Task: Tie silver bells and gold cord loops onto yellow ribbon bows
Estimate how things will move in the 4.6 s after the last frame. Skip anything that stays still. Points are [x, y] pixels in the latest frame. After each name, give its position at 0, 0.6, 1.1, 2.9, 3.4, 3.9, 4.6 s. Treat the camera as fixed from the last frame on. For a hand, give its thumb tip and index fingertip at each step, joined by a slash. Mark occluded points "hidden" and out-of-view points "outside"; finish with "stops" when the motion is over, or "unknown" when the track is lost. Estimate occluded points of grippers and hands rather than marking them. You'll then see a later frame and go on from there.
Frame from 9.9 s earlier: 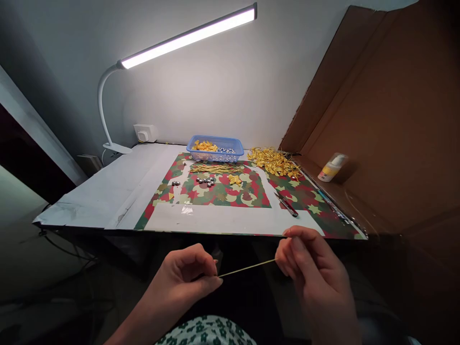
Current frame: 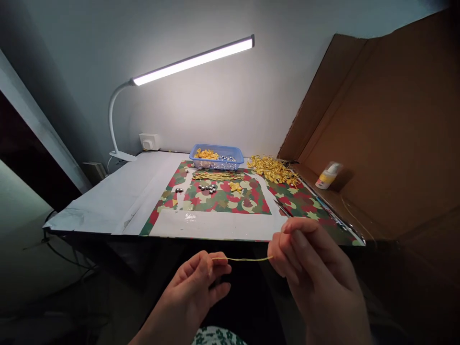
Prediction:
thin gold cord: [246, 260] [239, 275] [242, 280] [288, 255] hidden hidden hidden
yellow ribbon bow: [236, 189] [236, 189] [236, 189] [236, 189] [236, 187] [229, 224] [236, 269]
left hand: [211, 255]/[214, 275] [222, 269]/[231, 279] [231, 276]/[233, 293] unknown
right hand: [292, 228]/[284, 233] [274, 243]/[259, 259] [276, 244]/[254, 263] [300, 211]/[289, 213] [239, 178]/[241, 175] [231, 221]/[238, 227] [238, 253]/[237, 262]

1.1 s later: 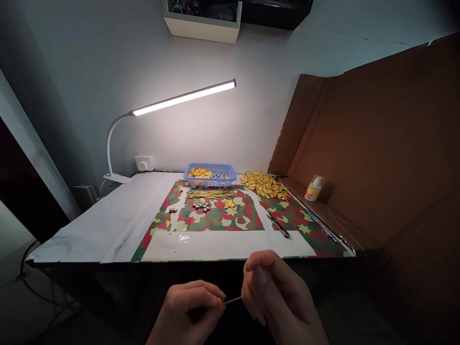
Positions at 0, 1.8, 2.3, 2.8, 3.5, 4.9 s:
thin gold cord: [233, 300] [277, 271] hidden hidden hidden hidden
yellow ribbon bow: [229, 205] [229, 205] [229, 205] [221, 243] [227, 288] [219, 231]
right hand: [257, 258]/[242, 279] [284, 226]/[276, 228] [232, 195]/[234, 192] [223, 240]/[230, 246] [229, 272]/[230, 282] [225, 241]/[218, 242]

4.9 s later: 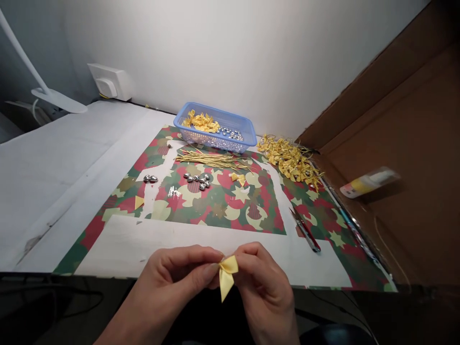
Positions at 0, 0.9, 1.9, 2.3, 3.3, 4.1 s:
yellow ribbon bow: [227, 271] [227, 273] [221, 278] stops
left hand: [226, 259]/[230, 251] [226, 264]/[238, 262] [216, 266]/[235, 266] [213, 268]/[234, 265] [216, 268]/[234, 265] [215, 271]/[235, 270]
right hand: [231, 265]/[218, 269] [230, 264]/[219, 270] [231, 272]/[217, 267] [230, 272]/[213, 271] [230, 272]/[210, 273] [231, 266]/[223, 246]

